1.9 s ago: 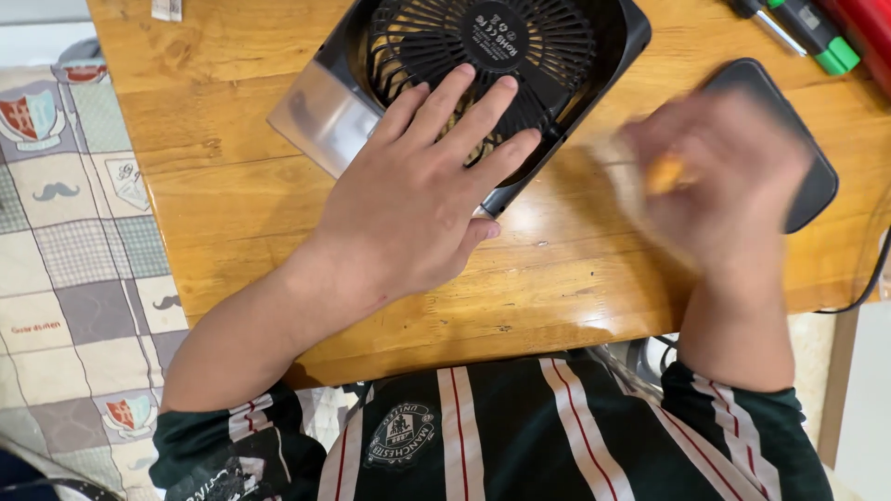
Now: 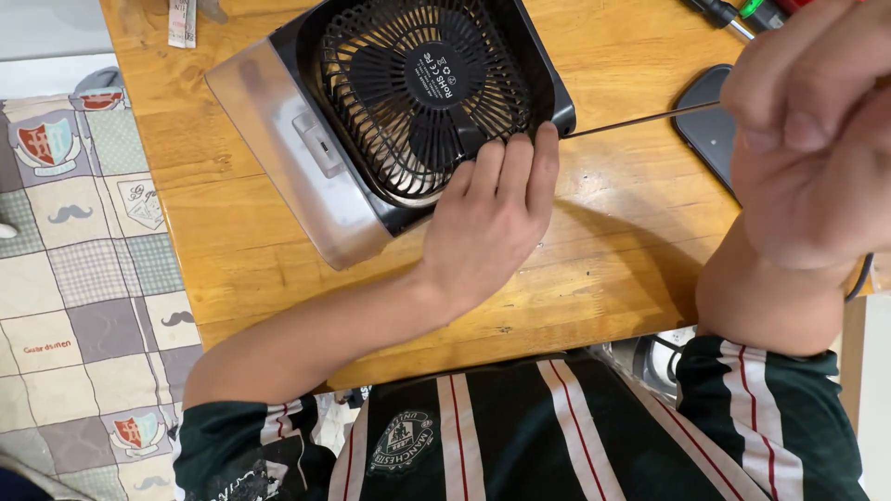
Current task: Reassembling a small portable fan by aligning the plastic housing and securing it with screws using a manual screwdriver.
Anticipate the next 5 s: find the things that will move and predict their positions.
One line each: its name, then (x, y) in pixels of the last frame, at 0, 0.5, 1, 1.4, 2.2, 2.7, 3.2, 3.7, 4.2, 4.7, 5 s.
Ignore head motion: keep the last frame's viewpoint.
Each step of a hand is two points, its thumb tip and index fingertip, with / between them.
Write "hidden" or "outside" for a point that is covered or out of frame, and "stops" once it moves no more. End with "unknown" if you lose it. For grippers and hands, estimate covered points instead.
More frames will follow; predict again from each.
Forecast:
red and yellow screwdriver: hidden (855, 60) (803, 45) (780, 54) (771, 56) (770, 64) (788, 40) (794, 37) (758, 56) (782, 39) (766, 37)
left hand: (518, 164)/(545, 126) (541, 165)/(566, 129) (542, 158)/(566, 126) (541, 162)/(565, 126) stops

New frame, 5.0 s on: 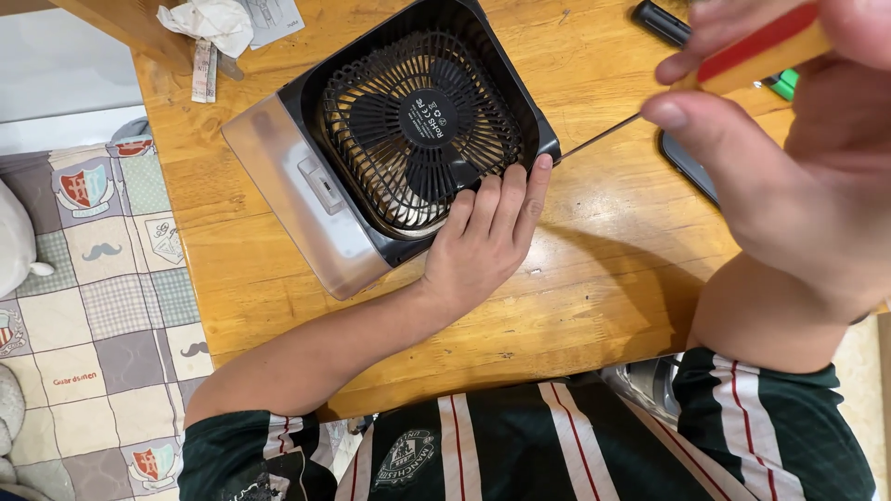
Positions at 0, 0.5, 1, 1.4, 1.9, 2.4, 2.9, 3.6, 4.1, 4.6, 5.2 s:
red and yellow screwdriver: (693, 84) (704, 86) (694, 103) (716, 84) (702, 96) (703, 83) (685, 99) (689, 104) (691, 107) (703, 111) (696, 99)
right hand: (656, 105)/(745, 16) (670, 97)/outside (667, 97)/(765, 19) (657, 88)/(739, 22) (654, 87)/(729, 6) (654, 86)/outside (676, 109)/outside (641, 116)/(808, 12) (643, 109)/outside (675, 111)/(687, 58) (662, 101)/(743, 23)

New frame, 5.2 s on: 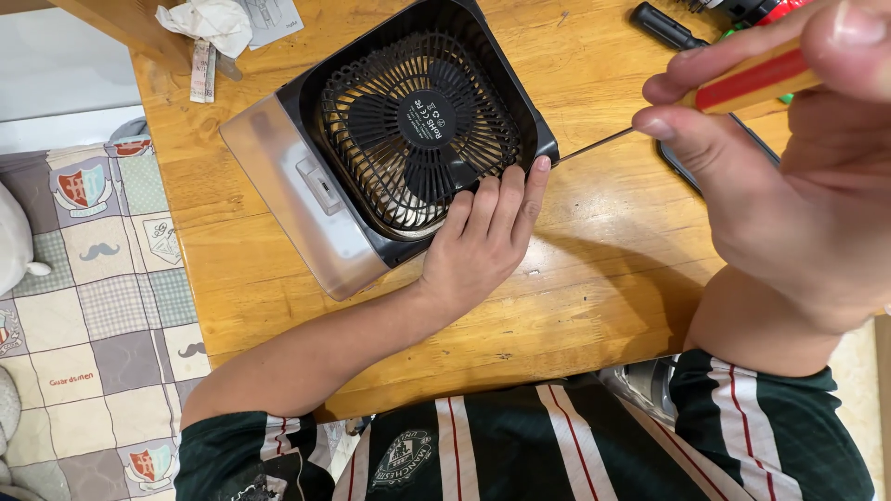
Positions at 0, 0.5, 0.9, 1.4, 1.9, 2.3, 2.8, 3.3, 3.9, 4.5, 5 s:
red and yellow screwdriver: (693, 100) (700, 97) (706, 105) (759, 178) (595, 192) (554, 187) (533, 189) (533, 189) (531, 166) (525, 193) (534, 198)
left hand: (514, 198)/(540, 161) (517, 199)/(540, 160) (516, 197)/(541, 160) (442, 216)/(457, 197) (451, 215)/(451, 208) (426, 221)/(455, 204) (441, 215)/(455, 207) (441, 218)/(455, 207) (440, 214)/(454, 206) stops
right hand: (659, 102)/(740, 25) (650, 97)/(819, 18) (665, 93)/(733, 67) (736, 194)/(710, 182) (578, 173)/(581, 178) (530, 178)/(584, 130) (563, 168)/(611, 105) (533, 178)/(514, 152) (503, 173)/(576, 108) (495, 202)/(581, 122) (509, 202)/(602, 150)

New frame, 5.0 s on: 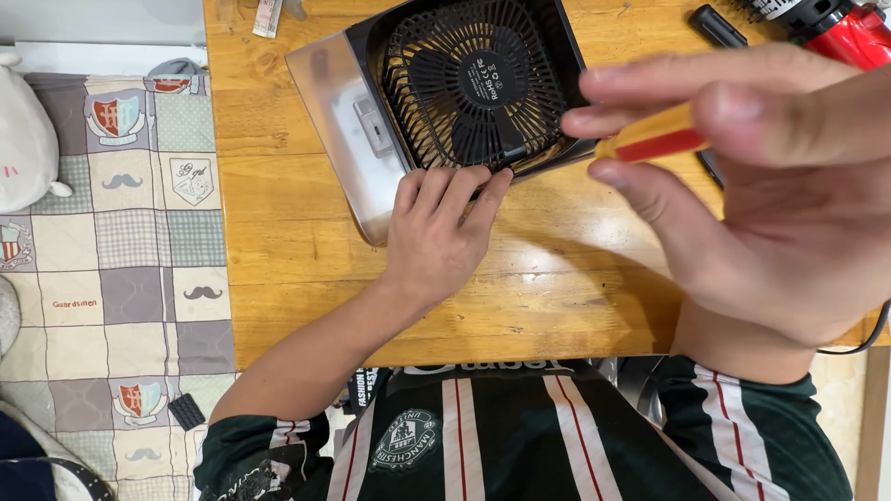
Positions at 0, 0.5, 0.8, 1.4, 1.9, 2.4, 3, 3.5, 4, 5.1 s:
red and yellow screwdriver: (613, 149) (619, 127) (609, 144) (615, 140) (612, 147) (613, 158) (603, 146) (616, 156) (593, 159) (605, 162)
right hand: (575, 160)/(707, 91) (580, 134)/(677, 16) (584, 151)/(660, 35) (593, 153)/(629, 56) (617, 159)/(623, 86) (625, 150)/(606, 101) (643, 136)/(598, 114) (659, 139)/(601, 130) (574, 149)/(660, 76) (588, 165)/(662, 101)

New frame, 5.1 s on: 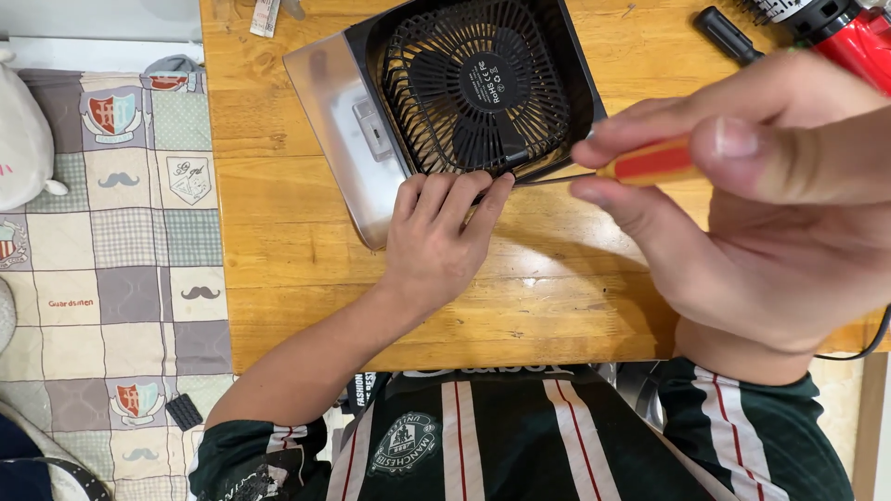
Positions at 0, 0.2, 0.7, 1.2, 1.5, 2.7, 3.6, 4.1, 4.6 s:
red and yellow screwdriver: (614, 170) (612, 159) (620, 152) (596, 163) (617, 141) (618, 165) (616, 160) (684, 239) (535, 209)
left hand: (476, 190)/(504, 176) (479, 189)/(505, 176) (475, 189)/(504, 179) (480, 186)/(507, 175) (477, 189)/(504, 177) (477, 190)/(504, 176) (474, 188)/(504, 175) (462, 218)/(452, 183) (452, 216)/(449, 207)
right hand: (596, 171)/(675, 109) (608, 167)/(680, 102) (617, 170)/(669, 106) (547, 162)/(675, 91) (608, 155)/(675, 83) (598, 185)/(714, 116) (588, 167)/(673, 110) (700, 263)/(676, 218) (530, 204)/(512, 187)

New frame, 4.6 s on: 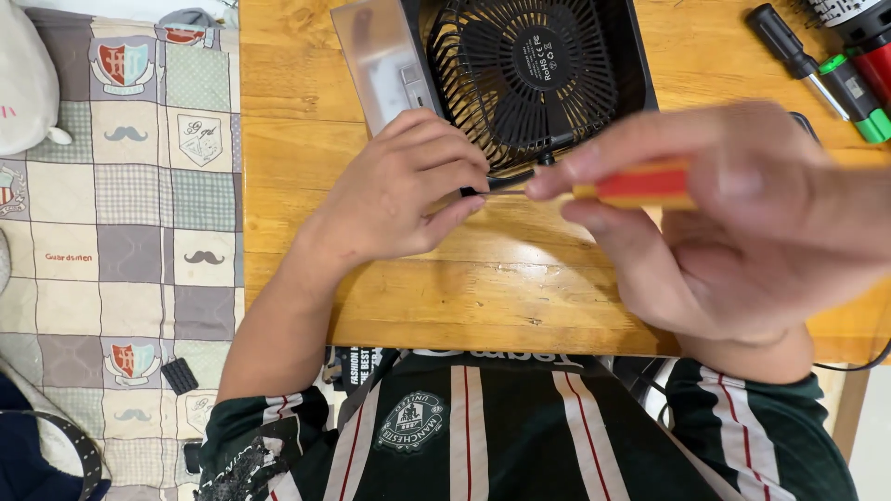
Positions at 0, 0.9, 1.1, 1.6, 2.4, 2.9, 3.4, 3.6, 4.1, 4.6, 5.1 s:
red and yellow screwdriver: (593, 191) (544, 180) (544, 174) (536, 193) (531, 157) (521, 194) (535, 185) (521, 201) (515, 173) (538, 184) (517, 165)
right hand: (588, 186)/(571, 166) (537, 217)/(507, 167) (546, 209)/(541, 152) (517, 217)/(528, 177) (501, 203)/(549, 114) (545, 212)/(487, 186) (530, 216)/(520, 194) (530, 227)/(467, 168) (497, 188)/(575, 189) (523, 204)/(529, 189) (491, 185)/(535, 135)

